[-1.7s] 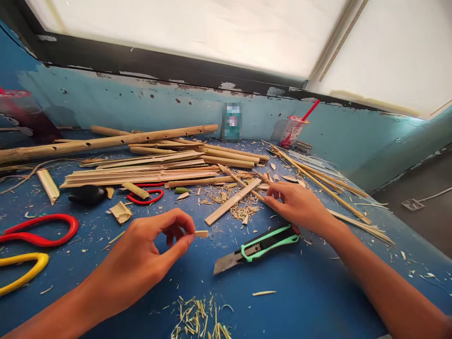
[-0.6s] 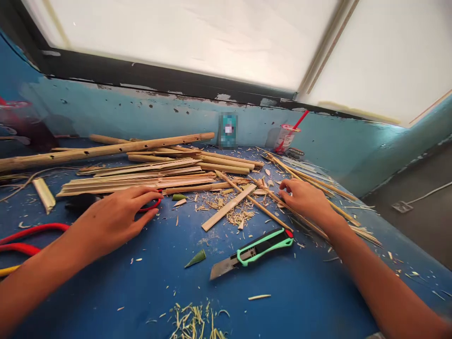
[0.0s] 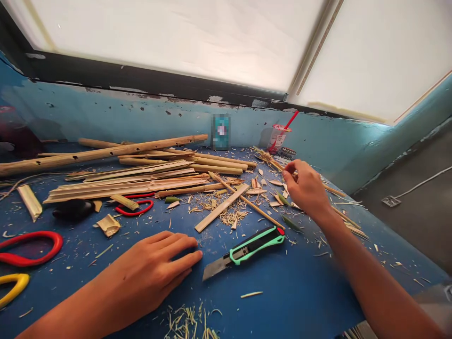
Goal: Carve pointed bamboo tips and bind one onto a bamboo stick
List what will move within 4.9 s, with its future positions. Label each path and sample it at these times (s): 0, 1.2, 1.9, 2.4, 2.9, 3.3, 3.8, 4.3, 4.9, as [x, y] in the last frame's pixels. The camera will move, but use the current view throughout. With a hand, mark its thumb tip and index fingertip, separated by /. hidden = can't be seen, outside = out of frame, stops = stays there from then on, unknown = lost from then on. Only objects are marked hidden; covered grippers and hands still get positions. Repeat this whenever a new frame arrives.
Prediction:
long thin bamboo stick: [311, 188] [291, 178] [245, 203] [242, 201] [241, 202] [244, 201] [247, 196] [249, 211] [253, 203]
pale pointed bamboo tip: hidden hidden [158, 229] [151, 225] [147, 212] [150, 205] [158, 214] [150, 256] [154, 237]
short piece of twine: hidden hidden [172, 225] [177, 216] [173, 209] [177, 217] [173, 208] [162, 229] [137, 224]
left hand: [187, 259]/[202, 259] [169, 228]/[183, 209] [171, 228]/[178, 218] [173, 228]/[171, 215] [165, 215]/[156, 219] [184, 235]/[178, 239] [153, 203]/[150, 212] [124, 196]/[133, 198] [114, 176]/[99, 193]
right hand: [283, 173]/[282, 174] [273, 177]/[273, 178] [258, 202]/[256, 200] [261, 199]/[260, 199] [259, 199]/[260, 203] [255, 201]/[257, 204] [265, 192]/[273, 193] [263, 200]/[273, 202] [259, 199]/[268, 202]

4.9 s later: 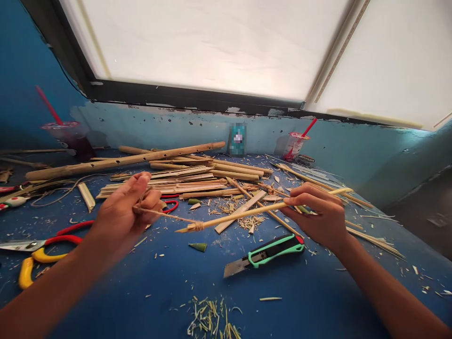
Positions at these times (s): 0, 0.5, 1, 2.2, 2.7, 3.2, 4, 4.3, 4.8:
green pointed bamboo tip: [198, 247] [198, 247] [198, 247] [198, 247] [198, 247] [198, 247] [198, 247] [201, 247] [205, 240]
long thin bamboo stick: [272, 207] [293, 188] [286, 188] [266, 212] [275, 206] [282, 191] [282, 192] [277, 192] [269, 207]
pale pointed bamboo tip: [183, 231] [211, 185] [205, 191] [174, 215] [184, 212] [213, 178] [197, 231] stops
short piece of twine: [173, 218] [190, 187] [190, 185] [183, 206] [181, 200] [180, 194] [143, 201] [122, 220] [122, 220]
left hand: [160, 176]/[145, 190] [166, 186]/[155, 182] [168, 192]/[169, 183] [180, 195]/[176, 200] unknown
right hand: [278, 203]/[288, 207] [290, 187]/[295, 189] [290, 187]/[299, 191] [272, 212]/[275, 213] [273, 205]/[279, 211] [282, 189]/[288, 195] [283, 195]/[287, 195] [282, 195]/[275, 194] [274, 209]/[271, 210]

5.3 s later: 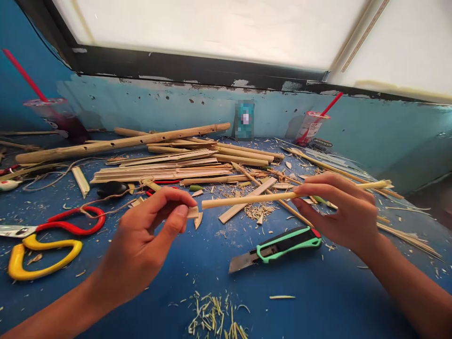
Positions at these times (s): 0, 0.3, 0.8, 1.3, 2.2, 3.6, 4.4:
green pointed bamboo tip: [191, 212] [192, 211] [191, 215] [189, 211] hidden [170, 221] [190, 202]
long thin bamboo stick: [291, 195] [289, 197] [286, 200] [285, 201] [280, 203] [275, 215] [277, 205]
left hand: [188, 205]/[193, 209] [189, 203]/[190, 210] [191, 207]/[193, 216] [188, 204]/[190, 212] [184, 209]/[194, 213] [196, 230]/[198, 218] [178, 186]/[186, 180]
right hand: [292, 196]/[296, 196] [290, 199]/[292, 197] [288, 202]/[288, 200] [287, 203]/[287, 202] [288, 201]/[289, 202] [280, 213]/[278, 215] [270, 206]/[263, 201]

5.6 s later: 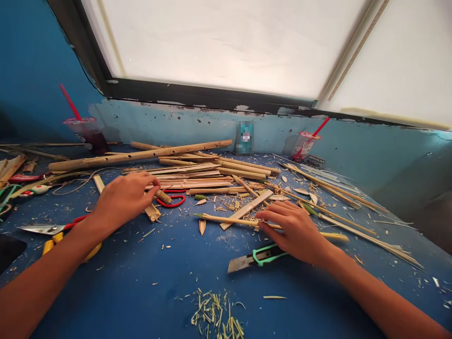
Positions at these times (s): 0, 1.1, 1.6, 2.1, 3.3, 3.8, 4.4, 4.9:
green pointed bamboo tip: [198, 216] [202, 219] [202, 219] [202, 219] [243, 111] [244, 109] [255, 101] [290, 47]
long thin bamboo stick: [272, 226] [282, 232] [282, 232] [282, 232] [306, 188] [308, 189] [311, 186] [311, 154]
short piece of twine: [147, 188] [332, 142] [335, 163] [332, 149] hidden [308, 103] hidden hidden
pile of green bamboo shavings: [215, 315] outside hidden hidden hidden hidden hidden hidden
left hand: [162, 186]/[160, 190] outside/[274, 322] unknown
right hand: [260, 222]/[256, 222] [341, 117]/[334, 113] [350, 132]/[341, 129] [359, 115]/[342, 112] [277, 122]/[257, 138] [270, 133]/[259, 143] [279, 145]/[249, 105] [275, 115]/[260, 140]

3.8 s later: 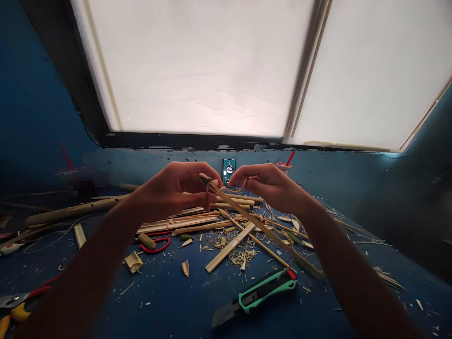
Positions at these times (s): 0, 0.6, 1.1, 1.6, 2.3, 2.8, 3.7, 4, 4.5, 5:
green pointed bamboo tip: [205, 179] [209, 177] [215, 163] [213, 157] [227, 149] [225, 149] [219, 149] [214, 174] hidden hidden
long thin bamboo stick: [265, 229] [264, 227] [255, 205] [253, 199] [256, 194] [302, 206] [259, 200] [267, 203] [294, 194] [295, 175]
short piece of twine: [226, 191] [220, 184] [218, 166] [219, 162] [223, 170] [215, 192] [229, 169] [232, 181] [225, 196] [236, 197]
left hand: [217, 201]/[220, 190] [220, 189]/[224, 184] [218, 176]/[224, 166] [223, 172]/[207, 164] [218, 164]/[217, 175] [216, 189]/[214, 194] [222, 166]/[216, 167] [228, 180]/[221, 185] [213, 211]/[222, 195] [221, 184]/[222, 178]
right hand: [235, 182]/[229, 190] [235, 198]/[215, 167] [224, 183]/[222, 194] [224, 177]/[227, 189] [233, 174]/[227, 178] [218, 206]/[213, 209] [229, 177]/[220, 180] [225, 195]/[227, 190] [222, 200]/[230, 204] [226, 178]/[236, 169]

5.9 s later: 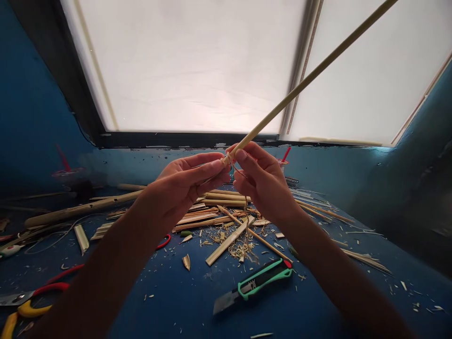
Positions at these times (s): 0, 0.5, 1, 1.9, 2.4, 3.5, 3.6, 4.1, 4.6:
long thin bamboo stick: [304, 85] [301, 106] [274, 139] [275, 202] [303, 204] [308, 206] [302, 204] [301, 206] [322, 202]
short piece of twine: [237, 174] [223, 161] [221, 168] hidden hidden hidden hidden [296, 243] [220, 176]
left hand: [227, 161]/[226, 158] [228, 165]/[217, 158] [222, 168]/[221, 154] [220, 201]/[222, 203] [227, 200]/[222, 198] [228, 195]/[226, 201] [227, 197]/[225, 207] [232, 199]/[223, 198] [220, 166]/[215, 146]
right hand: [235, 149]/[228, 154] [223, 164]/[219, 176] [227, 171]/[223, 176] [219, 199]/[233, 203] [231, 200]/[241, 202] [229, 201]/[237, 203] [228, 203]/[240, 204] [221, 201]/[235, 198] [229, 181]/[233, 191]

